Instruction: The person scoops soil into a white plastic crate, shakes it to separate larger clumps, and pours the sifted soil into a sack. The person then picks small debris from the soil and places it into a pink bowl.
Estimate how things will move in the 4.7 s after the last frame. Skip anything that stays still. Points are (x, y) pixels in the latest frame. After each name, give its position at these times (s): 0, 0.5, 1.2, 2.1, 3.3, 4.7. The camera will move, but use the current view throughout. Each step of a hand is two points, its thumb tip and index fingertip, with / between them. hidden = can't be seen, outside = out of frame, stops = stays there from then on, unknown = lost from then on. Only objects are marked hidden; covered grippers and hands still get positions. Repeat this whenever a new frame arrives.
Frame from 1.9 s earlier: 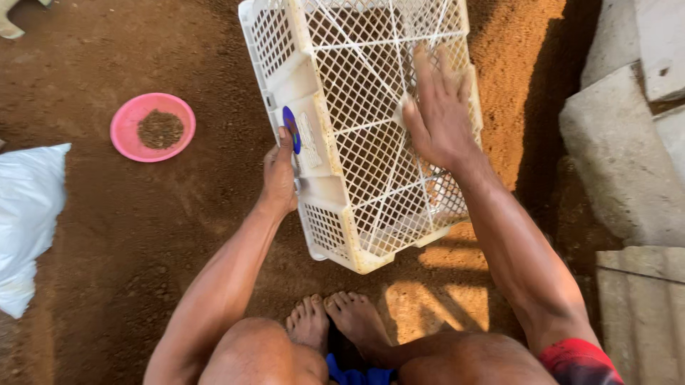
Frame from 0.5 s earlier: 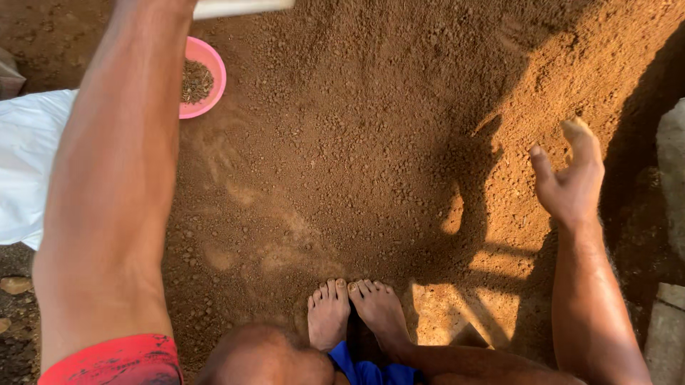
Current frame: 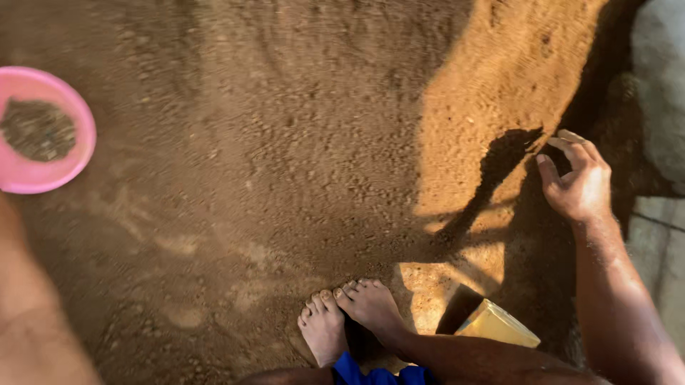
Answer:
pink plastic bowl: (32, 129) (40, 136) (51, 145) (406, 244) (423, 265) (424, 262)
right hand: (540, 161)/(551, 146) (543, 198)/(544, 199) (517, 222)/(519, 215) (552, 230)/(552, 226) (517, 214)/(517, 211) (504, 199)/(512, 193)

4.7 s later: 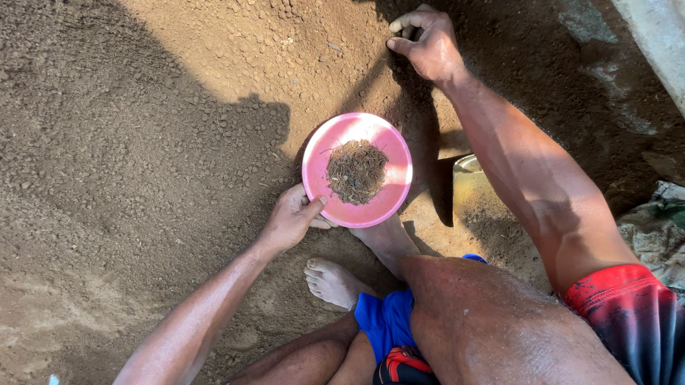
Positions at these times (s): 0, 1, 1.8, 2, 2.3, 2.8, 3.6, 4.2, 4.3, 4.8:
right hand: (381, 38)/(383, 22) (395, 30)/(392, 21) (405, 90)/(397, 88) (394, 101)/(395, 103) (401, 48)/(400, 43) (398, 45)/(401, 48) (387, 106)/(386, 109) (379, 53)/(380, 47) (377, 48)/(378, 48) (387, 53)/(388, 54)

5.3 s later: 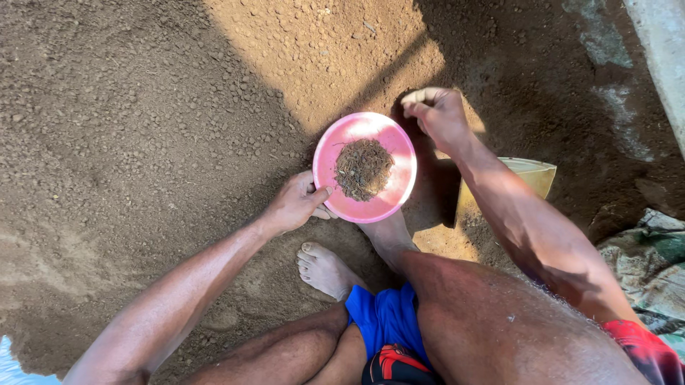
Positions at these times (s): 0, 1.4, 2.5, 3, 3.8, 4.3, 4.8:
pink plastic bowl: (364, 168) (361, 174) (349, 189) (347, 190) (336, 230) (327, 237) (319, 239)
left hand: (330, 189)/(335, 184) (327, 195)/(333, 190) (315, 211)/(320, 207) (313, 212)/(319, 207) (298, 232)/(306, 228) (291, 243)/(300, 238) (284, 250)/(292, 242)
right hand: (398, 94)/(393, 95) (403, 78)/(405, 85) (357, 98)/(356, 101) (361, 123)/(361, 129) (385, 165)/(383, 160) (357, 147)/(359, 145) (312, 188)/(303, 179)

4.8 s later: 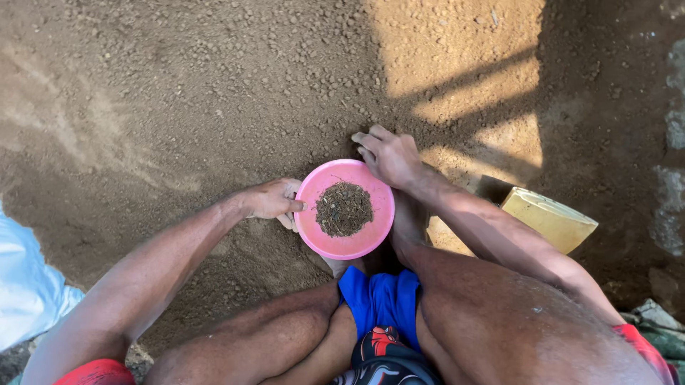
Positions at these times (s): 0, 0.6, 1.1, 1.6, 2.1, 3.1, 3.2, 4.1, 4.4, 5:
pink plastic bowl: (344, 209) (338, 192) (341, 188) (349, 180) (359, 175) (407, 142) (406, 144) (403, 150) stops
left hand: (308, 204)/(315, 201) (301, 198)/(309, 195) (304, 195)/(313, 192) (311, 188)/(319, 184) (322, 183)/(331, 179) (364, 147)/(368, 150) (363, 149)/(369, 151) (361, 154)/(368, 153) stops
right hand: (364, 156)/(360, 143) (348, 113)/(348, 106) (337, 129)/(336, 128) (375, 75)/(383, 69) (391, 123)/(387, 122) (455, 52)/(446, 50) (449, 50)/(442, 45) (430, 43)/(431, 43) (437, 43)/(434, 45) (444, 54)/(443, 54)

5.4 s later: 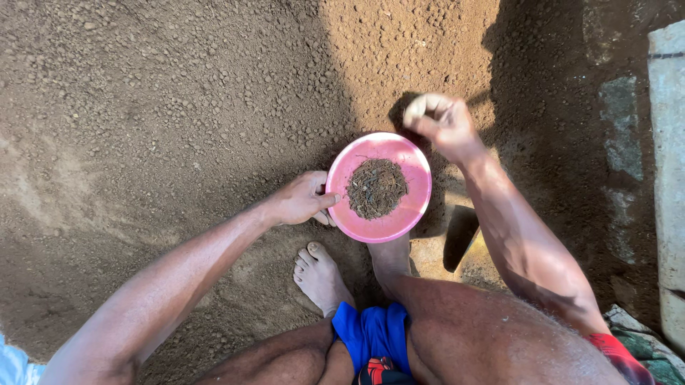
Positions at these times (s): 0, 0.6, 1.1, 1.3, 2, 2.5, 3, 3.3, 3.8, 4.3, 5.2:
pink plastic bowl: (378, 188) (382, 188) (397, 177) (398, 175) (393, 175) (389, 172) (385, 166) (380, 171) (377, 157) (381, 159) (402, 119)
left hand: (341, 195)/(346, 191) (344, 195)/(349, 193) (356, 186)/(361, 184) (358, 184)/(362, 183) (353, 185)/(359, 182) (349, 182)/(356, 180) (345, 178)/(349, 176) (341, 183)/(348, 179) (337, 173)/(343, 173) (340, 173)/(347, 172) (358, 138)/(363, 138)
right hand: (401, 118)/(399, 122) (415, 87)/(409, 90) (478, 24)/(475, 22) (472, 19)/(471, 17) (424, 42)/(423, 35) (422, 43)/(430, 48) (402, 98)/(395, 96) (381, 56)/(380, 48) (395, 14)/(393, 15) (396, 46)/(396, 46) outside

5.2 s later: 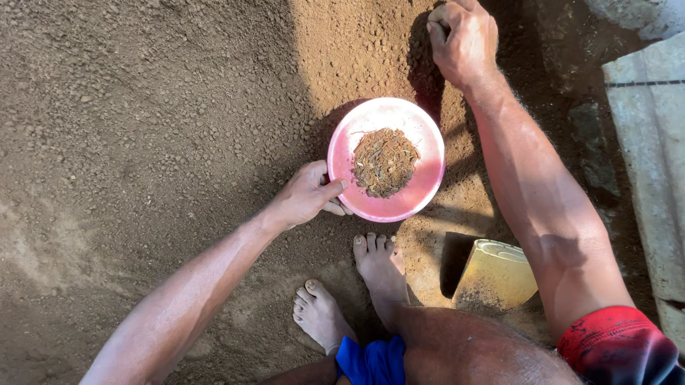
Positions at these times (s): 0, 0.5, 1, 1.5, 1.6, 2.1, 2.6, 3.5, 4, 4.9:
pink plastic bowl: (385, 159) (382, 162) (380, 164) (379, 158) (379, 159) (377, 163) (371, 160) (364, 168) (349, 202) (337, 210)
left hand: (345, 180)/(351, 178) (343, 184)/(350, 181) (340, 184)/(346, 181) (340, 181)/(345, 175) (339, 182)/(345, 177) (338, 184)/(344, 182) (332, 185)/(338, 183) (323, 193)/(330, 190) (311, 225)/(317, 217) (302, 236)/(309, 228)
right hand: (432, 13)/(429, 11) (428, 19)/(417, 14) (418, 33)/(420, 34) (399, 109)/(394, 108) (393, 68)/(390, 67) (387, 33)/(380, 32) (358, 6)/outside (372, 72)/(368, 73) (323, 115)/(313, 109) (315, 92)/(314, 89)

